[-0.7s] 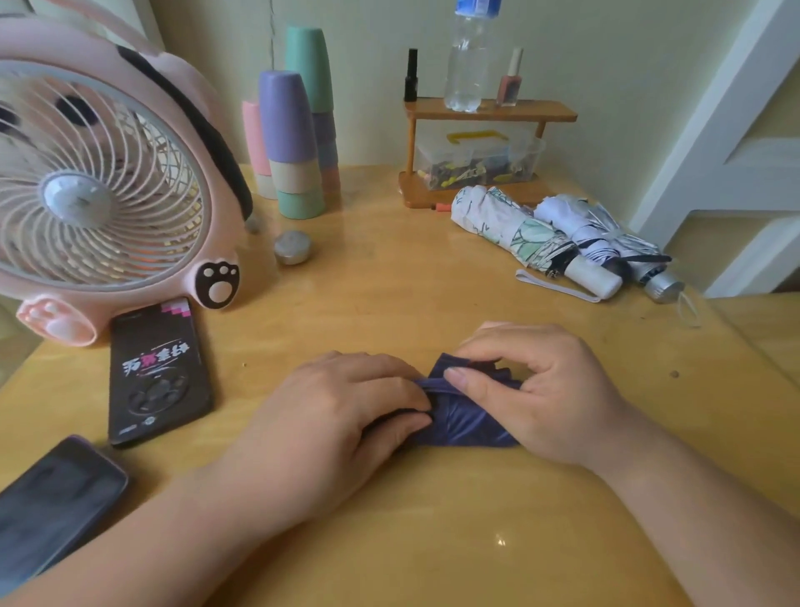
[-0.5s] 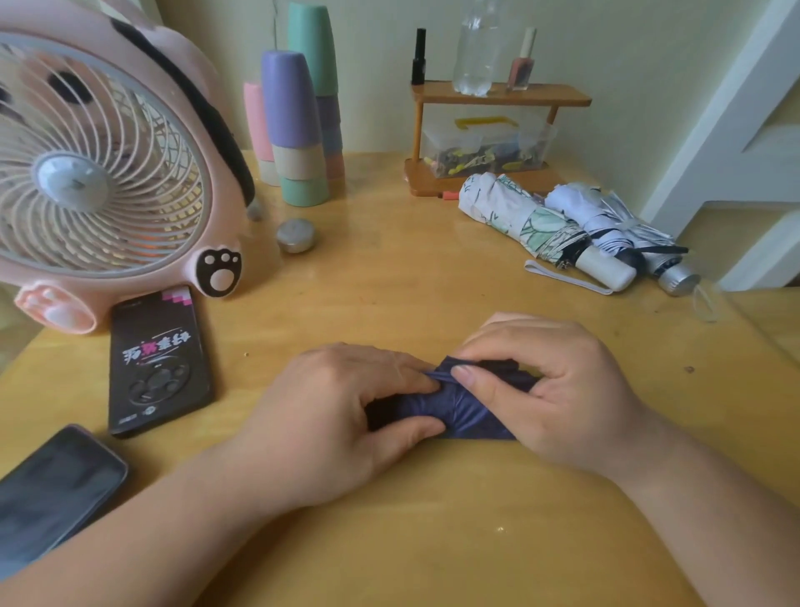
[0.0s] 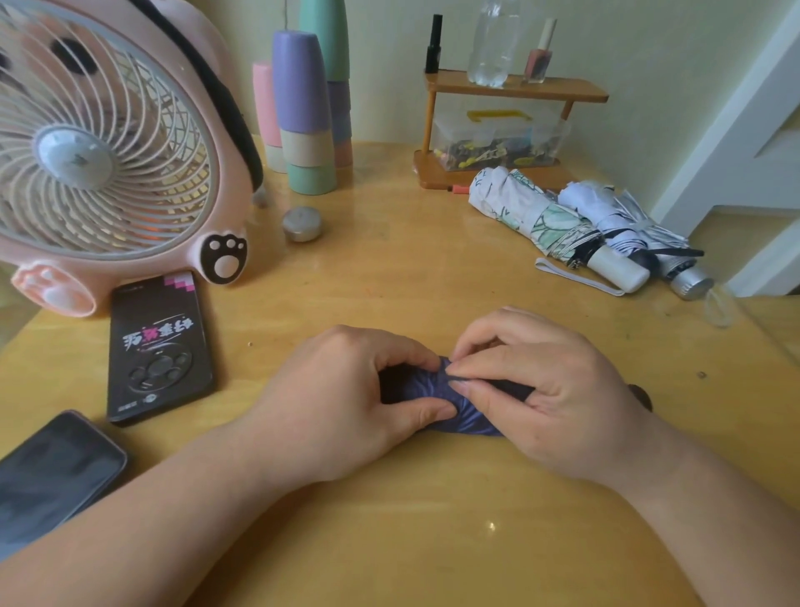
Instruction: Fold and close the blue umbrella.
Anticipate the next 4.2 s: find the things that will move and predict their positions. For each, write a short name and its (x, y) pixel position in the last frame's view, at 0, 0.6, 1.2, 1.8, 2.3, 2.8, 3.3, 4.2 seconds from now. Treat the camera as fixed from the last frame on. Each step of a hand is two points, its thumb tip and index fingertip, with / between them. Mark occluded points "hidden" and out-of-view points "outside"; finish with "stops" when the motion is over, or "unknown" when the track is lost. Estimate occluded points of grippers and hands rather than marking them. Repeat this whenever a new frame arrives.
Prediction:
navy blue folding umbrella: (444, 398) (451, 402) (463, 402) (487, 409) (566, 288) (436, 255) (450, 317) (487, 205)
left hand: (456, 411)/(447, 348) (448, 369)/(446, 380) (456, 399)/(455, 372) (527, 433)/(514, 358) (578, 330)/(570, 281) (531, 204)/(478, 189) (583, 229)/(517, 249) (470, 242)/(490, 218)
right hand: (462, 371)/(452, 378) (451, 372)/(469, 405) (481, 390)/(469, 378) (555, 459)/(523, 364) (676, 188)/(687, 101) outside (475, 46)/(503, 59) (477, 245)/(488, 272)

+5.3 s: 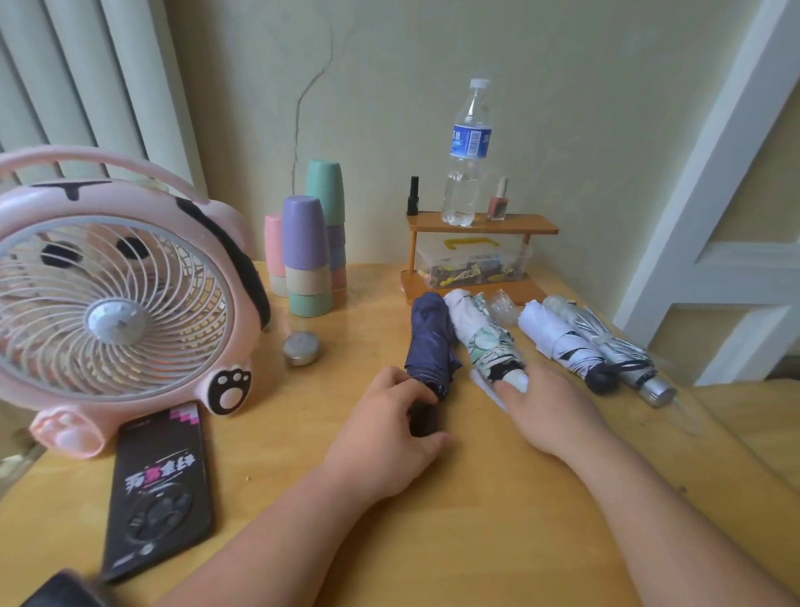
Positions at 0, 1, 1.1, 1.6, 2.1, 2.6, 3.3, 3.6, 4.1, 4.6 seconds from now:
navy blue folding umbrella: (430, 357) (403, 354) (404, 353) (399, 354) (396, 352) (392, 351) (387, 351) (386, 349) (386, 341) (389, 336)
white leaf-print umbrella: (488, 344) (437, 347) (439, 347) (432, 352) (432, 352) (432, 352) (432, 352) (432, 352) (424, 348) (423, 340)
silver-gray folding umbrella: (609, 347) (609, 347) (609, 347) (602, 338) (532, 279) (461, 343) (459, 349) (459, 349) (456, 344) (456, 337)
small pale lavender umbrella with black handle: (565, 343) (565, 343) (565, 343) (565, 343) (565, 343) (565, 343) (550, 333) (477, 327) (478, 322) (479, 319)
left hand: (449, 434)/(439, 402) (461, 443)/(455, 379) (455, 436)/(461, 382) (428, 442)/(445, 376) (459, 430)/(438, 371) (436, 434)/(439, 378) (454, 432)/(436, 379) (446, 427)/(433, 383) (458, 441)/(437, 342) (457, 423)/(435, 335)
right hand: (498, 378)/(517, 376) (436, 388)/(452, 390) (434, 395)/(451, 398) (630, 379)/(632, 367) (551, 319)/(561, 329) (467, 370)/(476, 373) (561, 348)/(570, 350) (481, 343)/(490, 330) (460, 425)/(460, 342) (454, 406)/(463, 332)

